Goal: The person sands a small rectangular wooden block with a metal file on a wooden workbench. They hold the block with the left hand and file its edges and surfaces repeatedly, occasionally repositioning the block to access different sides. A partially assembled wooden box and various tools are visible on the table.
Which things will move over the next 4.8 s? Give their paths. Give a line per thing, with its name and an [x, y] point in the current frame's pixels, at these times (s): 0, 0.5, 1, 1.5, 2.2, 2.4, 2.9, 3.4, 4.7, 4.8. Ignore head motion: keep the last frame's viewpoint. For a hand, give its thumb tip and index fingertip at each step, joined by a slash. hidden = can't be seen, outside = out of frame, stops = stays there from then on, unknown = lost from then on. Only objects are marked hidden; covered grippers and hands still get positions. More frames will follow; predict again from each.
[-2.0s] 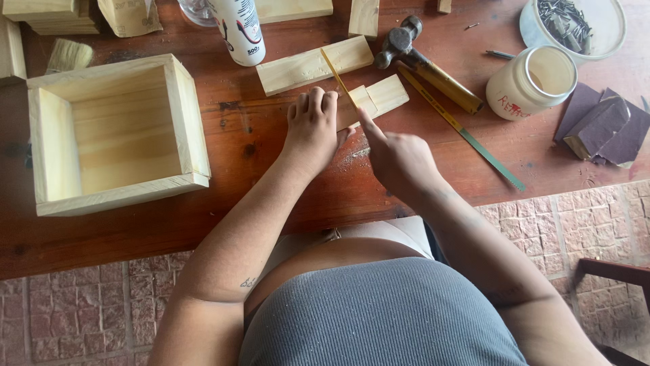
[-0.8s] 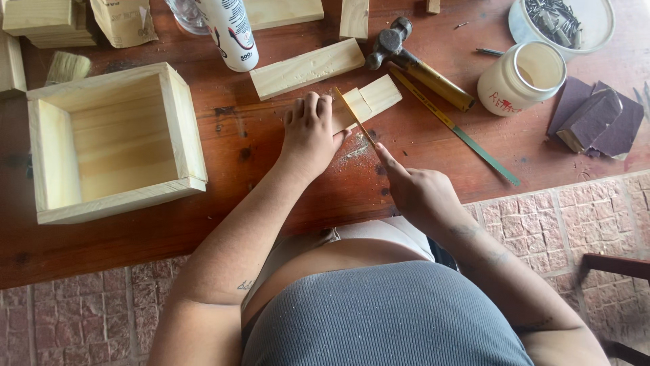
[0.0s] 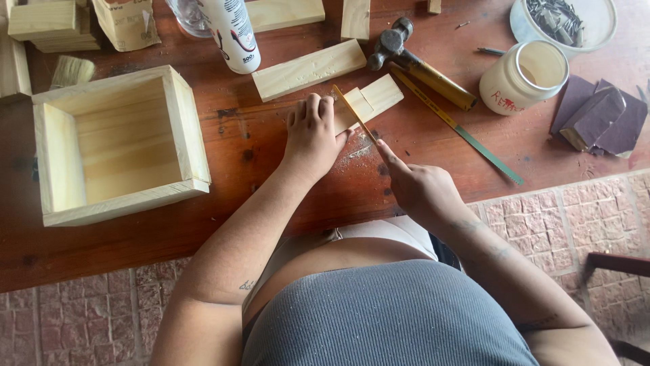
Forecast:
yellow and green hacksaw blade: [372, 138] [345, 101] [376, 140] [367, 131] [361, 123] [365, 128] [368, 132] [353, 112] [364, 124] [373, 137]
right hand: [396, 176]/[378, 143] [370, 139]/[354, 106] [400, 177]/[385, 147] [391, 170]/[375, 137] [388, 169]/[373, 130] [388, 167]/[372, 134] [392, 172]/[375, 137] [376, 155]/[362, 118] [387, 166]/[372, 133] [399, 175]/[382, 144]

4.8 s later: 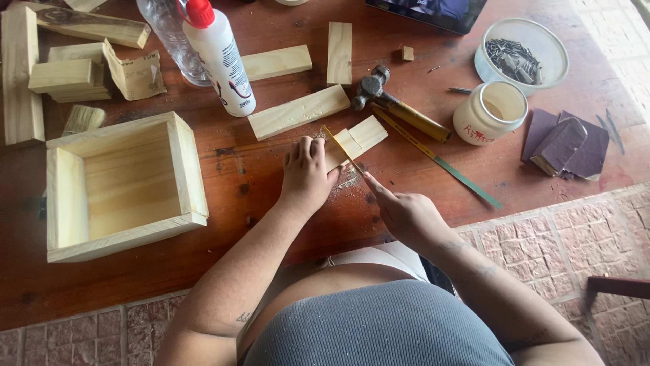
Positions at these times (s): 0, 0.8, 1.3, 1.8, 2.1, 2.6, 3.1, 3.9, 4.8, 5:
yellow and green hacksaw blade: [359, 170] [340, 149] [341, 148] [339, 147] [345, 157] [339, 145] [342, 149] [348, 156] [354, 160] [358, 168]
right hand: [383, 204]/[367, 175] [363, 184]/[348, 152] [362, 181]/[347, 151] [361, 180]/[346, 148] [369, 195]/[354, 163] [364, 181]/[349, 149] [368, 186]/[351, 151] [375, 198]/[358, 161] [381, 199]/[365, 165] [379, 206]/[365, 172]

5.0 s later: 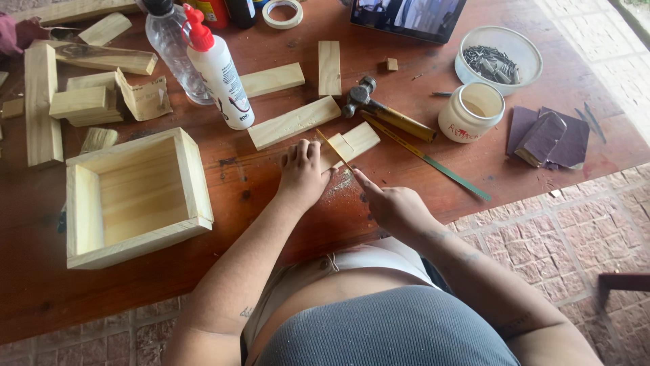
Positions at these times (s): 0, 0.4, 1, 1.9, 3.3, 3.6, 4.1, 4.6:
yellow and green hacksaw blade: [349, 168] [335, 152] [376, 162] [367, 159] [335, 154] [334, 153] [329, 148] [327, 145]
small wooden block: [327, 155] [328, 158] [317, 144] [321, 147] [324, 161] stops
left hand: [332, 173]/[318, 149] [330, 177]/[319, 151] [310, 149]/[316, 132] [319, 155]/[318, 139] [334, 180]/[316, 150] stops
right hand: [372, 202]/[357, 171] [358, 182]/[347, 163] [387, 198]/[379, 161] [377, 185]/[371, 152] [354, 180]/[341, 157] [353, 179]/[342, 155] [347, 174]/[335, 152] [350, 178]/[334, 151]

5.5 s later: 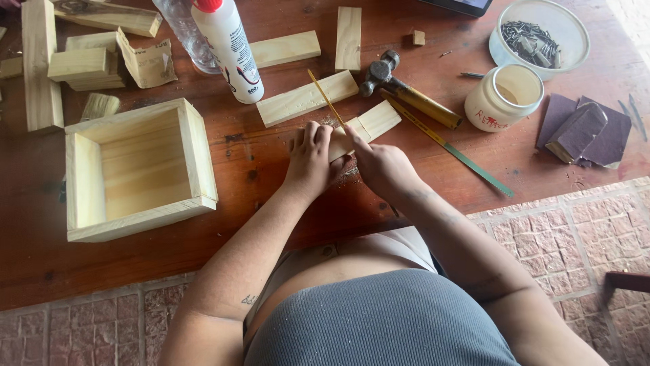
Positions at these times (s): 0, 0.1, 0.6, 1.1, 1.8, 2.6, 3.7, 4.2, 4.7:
yellow and green hacksaw blade: [341, 122] [340, 121] [400, 187] [395, 143] [416, 185] [408, 182] [395, 157] [413, 188] [395, 155]
small wooden block: [337, 141] [337, 142] [354, 146] [381, 153] [383, 155] [376, 151] [378, 157] stops
flat pale wooden plank: [378, 120] [378, 120] [396, 126] [425, 134] [429, 138] [421, 135] [425, 143] stops
left hand: [344, 162]/[330, 135] [346, 161]/[331, 135] [360, 166]/[348, 139] [385, 172]/[376, 141] [387, 174]/[378, 146] [380, 169]/[369, 142] [380, 175]/[372, 147] stops
right hand: [360, 156]/[347, 128] [358, 154]/[348, 131] [428, 232]/[412, 196] [409, 178]/[400, 149] [435, 226]/[423, 193] [426, 223]/[414, 190] [410, 196]/[400, 164] [432, 231]/[421, 193] [411, 196]/[400, 160]

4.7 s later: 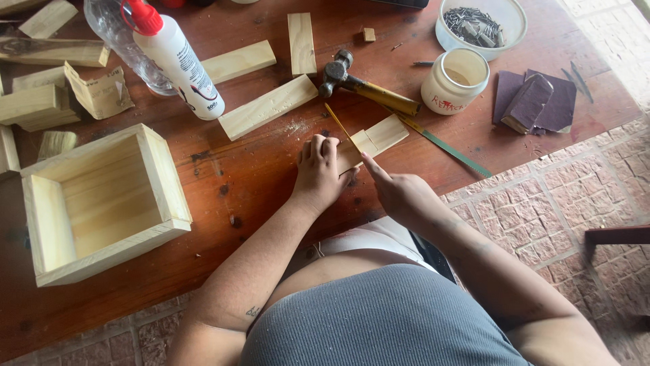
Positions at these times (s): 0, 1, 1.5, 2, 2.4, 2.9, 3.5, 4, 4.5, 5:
yellow and green hacksaw blade: [359, 150] [389, 183] [394, 189] [397, 191] [398, 187] [391, 166] [378, 162] [377, 157] [374, 157] [365, 150]
small wooden block: [344, 154] [358, 163] [366, 166] [368, 168] [366, 165] [364, 165] [362, 164] stops
flat pale wooden plank: [385, 133] [396, 142] [405, 148] [408, 149] [404, 146] [404, 143] [400, 144] stops
left hand: [352, 173]/[337, 146] [363, 180]/[350, 153] [369, 186]/[358, 158] [374, 188]/[361, 158] [372, 184]/[358, 156] [373, 184]/[356, 158] [371, 181]/[354, 154] [369, 181]/[352, 154] stops
right hand: [381, 187]/[364, 154] [400, 199]/[404, 211] [407, 198]/[408, 225] [412, 200]/[416, 228] [411, 213]/[419, 211] [413, 199]/[400, 158] [403, 199]/[388, 163] [401, 194]/[386, 158] [399, 194]/[383, 158] [389, 185]/[374, 153]

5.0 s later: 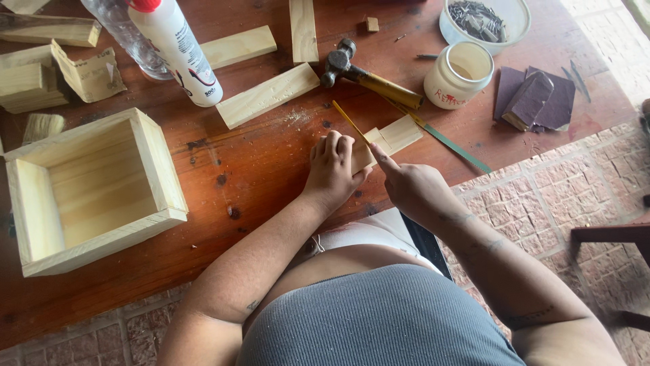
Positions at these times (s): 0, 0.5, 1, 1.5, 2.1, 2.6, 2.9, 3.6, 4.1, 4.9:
yellow and green hacksaw blade: [367, 141] [373, 147] [362, 136] [387, 162] [366, 140] [372, 145] [370, 144] [363, 139] [355, 128] [345, 118]
small wooden block: [360, 153] [358, 151] [360, 153] [357, 149] [354, 148] [352, 146] [350, 143] [355, 151] stops
flat pale wooden plank: [399, 134] [397, 130] [399, 133] [395, 127] [391, 125] [389, 122] [387, 119] [393, 129] [393, 125] [390, 122]
right hand: [390, 177]/[376, 144] [399, 185]/[381, 150] [384, 171]/[369, 141] [415, 202]/[396, 164] [393, 177]/[375, 144] [398, 182]/[381, 147] [395, 179]/[378, 143] [392, 180]/[373, 142] [382, 163]/[364, 128] [376, 153]/[354, 120]

